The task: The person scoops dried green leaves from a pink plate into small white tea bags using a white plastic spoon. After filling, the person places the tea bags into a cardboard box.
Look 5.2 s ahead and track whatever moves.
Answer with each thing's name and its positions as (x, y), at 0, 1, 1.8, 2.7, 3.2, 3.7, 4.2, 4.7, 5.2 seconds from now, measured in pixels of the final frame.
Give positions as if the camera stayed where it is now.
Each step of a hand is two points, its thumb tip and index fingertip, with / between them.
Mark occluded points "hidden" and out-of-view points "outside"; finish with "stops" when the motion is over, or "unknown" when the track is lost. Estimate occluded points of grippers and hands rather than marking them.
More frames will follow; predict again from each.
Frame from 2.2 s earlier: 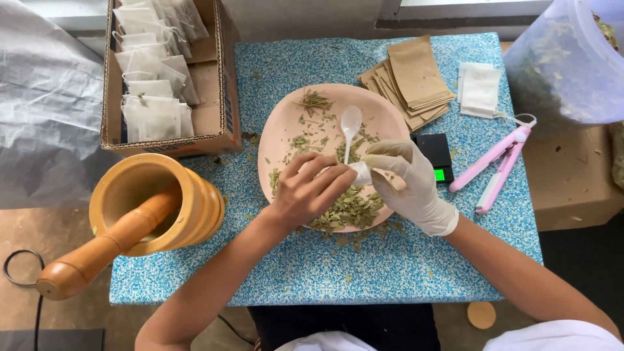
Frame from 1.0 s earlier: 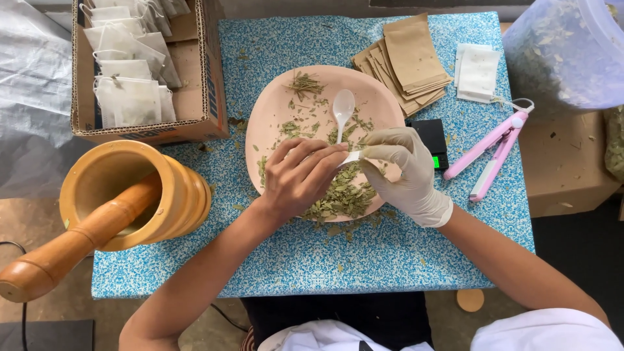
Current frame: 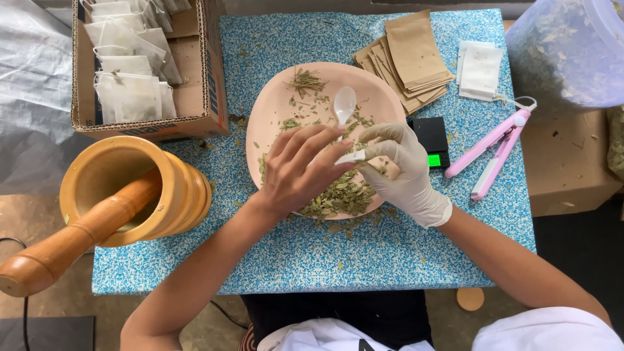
small white tea bag: (349, 157) (345, 151) (340, 143) (308, 120) (279, 105) (266, 101) (256, 97) stops
white plastic spoon: (343, 115) (343, 115) (343, 115) (328, 147) (338, 146) (315, 179) (307, 135) (312, 103) (302, 131)
left hand: (353, 160)/(353, 141) (343, 153)/(347, 136) (335, 140)/(341, 127) (315, 125)/(309, 104) (297, 108)/(276, 88) (285, 104)/(266, 86) (272, 97)/(256, 84) (275, 100)/(260, 85) (275, 101)/(261, 87)
right hand: (354, 156)/(362, 153) (352, 188)/(341, 148) (342, 206)/(331, 140) (342, 138)/(339, 134) (343, 148)/(338, 141) (318, 176)/(312, 170) (301, 138)/(297, 133) (315, 108)/(306, 105) (306, 126)/(300, 135)

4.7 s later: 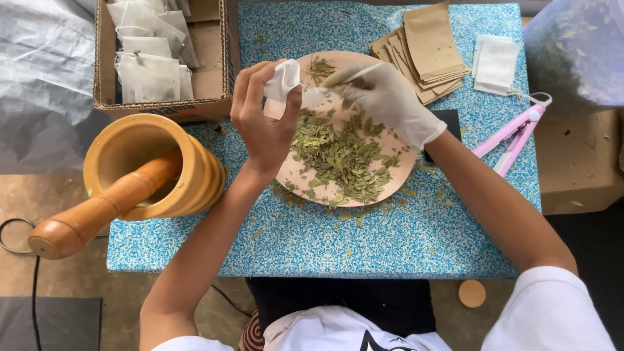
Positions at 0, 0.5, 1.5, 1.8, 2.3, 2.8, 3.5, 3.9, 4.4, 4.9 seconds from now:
small white tea bag: (281, 81) (282, 80) (329, 117) (328, 113) (341, 127) (346, 131) (345, 122) (319, 99) stops
white plastic spoon: (331, 89) (320, 116) (376, 129) (390, 119) (406, 107) (385, 144) (391, 120) (389, 103) (399, 118) (383, 141)
left hand: (297, 82)/(283, 68) (298, 84)/(284, 69) (334, 124)/(338, 97) (340, 123)/(339, 96) (350, 139)/(354, 107) (346, 137)/(353, 113) (344, 127)/(343, 103) (330, 110)/(316, 87) stops
right hand: (333, 94)/(325, 91) (324, 113)/(317, 122) (375, 131)/(367, 130) (391, 108)/(382, 110) (414, 98)/(403, 101) (379, 148)/(376, 143) (391, 112)/(386, 112) (389, 109)/(385, 98) (404, 121)/(399, 114) (386, 135)/(379, 135)

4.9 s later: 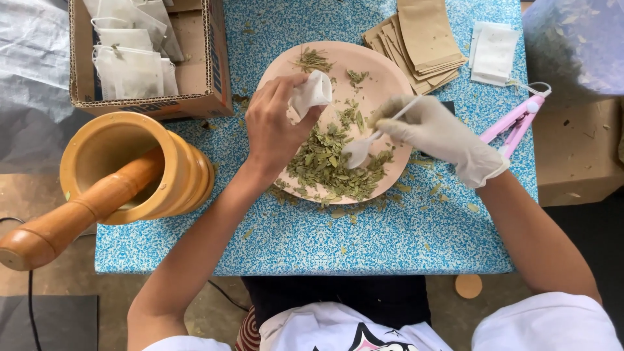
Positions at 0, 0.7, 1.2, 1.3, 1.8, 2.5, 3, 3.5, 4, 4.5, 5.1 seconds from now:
small white tea bag: (311, 93) (319, 98) (320, 101) (319, 100) (334, 117) (337, 122) (308, 96) (305, 92) (310, 95) (312, 96) (328, 112)
white plastic spoon: (375, 136) (389, 115) (361, 134) (370, 126) (416, 86) (374, 137) (401, 95) (365, 127) (372, 119) (355, 137) (405, 89)
left hand: (321, 106)/(306, 80) (322, 108)/(313, 84) (323, 111)/(315, 85) (324, 112)/(315, 85) (346, 130)/(331, 97) (338, 131)/(338, 106) (319, 107)/(310, 80) (314, 102)/(302, 61) (318, 108)/(306, 63) (320, 108)/(309, 64) (332, 126)/(330, 85)
right hand: (378, 130)/(372, 129) (397, 105)/(390, 104) (368, 123)/(363, 123) (378, 107)/(372, 112) (444, 62)/(434, 73) (370, 140)/(368, 132) (418, 95)/(407, 90) (379, 117)/(371, 115) (391, 108)/(381, 109) (362, 127)/(353, 131) (424, 80)/(410, 80)

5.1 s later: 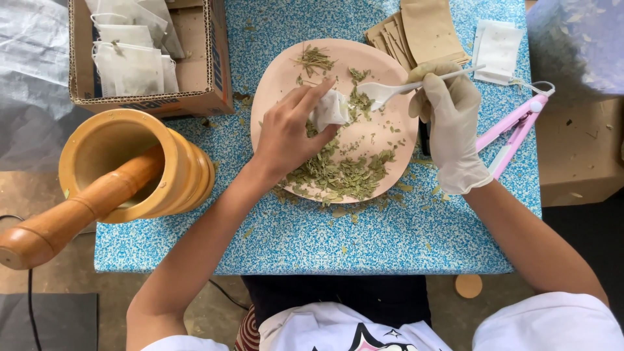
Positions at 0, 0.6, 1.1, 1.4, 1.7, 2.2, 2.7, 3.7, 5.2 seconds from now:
small white tea bag: (331, 110) (331, 111) (332, 114) (334, 117) (332, 112) (317, 97) (316, 98) (327, 112) (326, 108)
white plastic spoon: (409, 87) (403, 99) (391, 113) (384, 122) (418, 105) (375, 95) (358, 133) (379, 127) (360, 136)
left hand: (334, 124)/(332, 82) (333, 126)/(333, 85) (336, 124)/(338, 90) (334, 125)/(342, 96) (329, 122)/(335, 89) (321, 110)/(316, 70) (324, 107)/(313, 67) (331, 125)/(333, 89) (330, 118)/(329, 83)
right hand: (428, 78)/(414, 78) (418, 94)/(404, 92) (397, 109)/(387, 106) (383, 119)/(375, 114) (437, 100)/(419, 95) (386, 94)/(375, 91) (369, 121)/(359, 125) (389, 129)/(381, 126) (373, 130)/(359, 129)

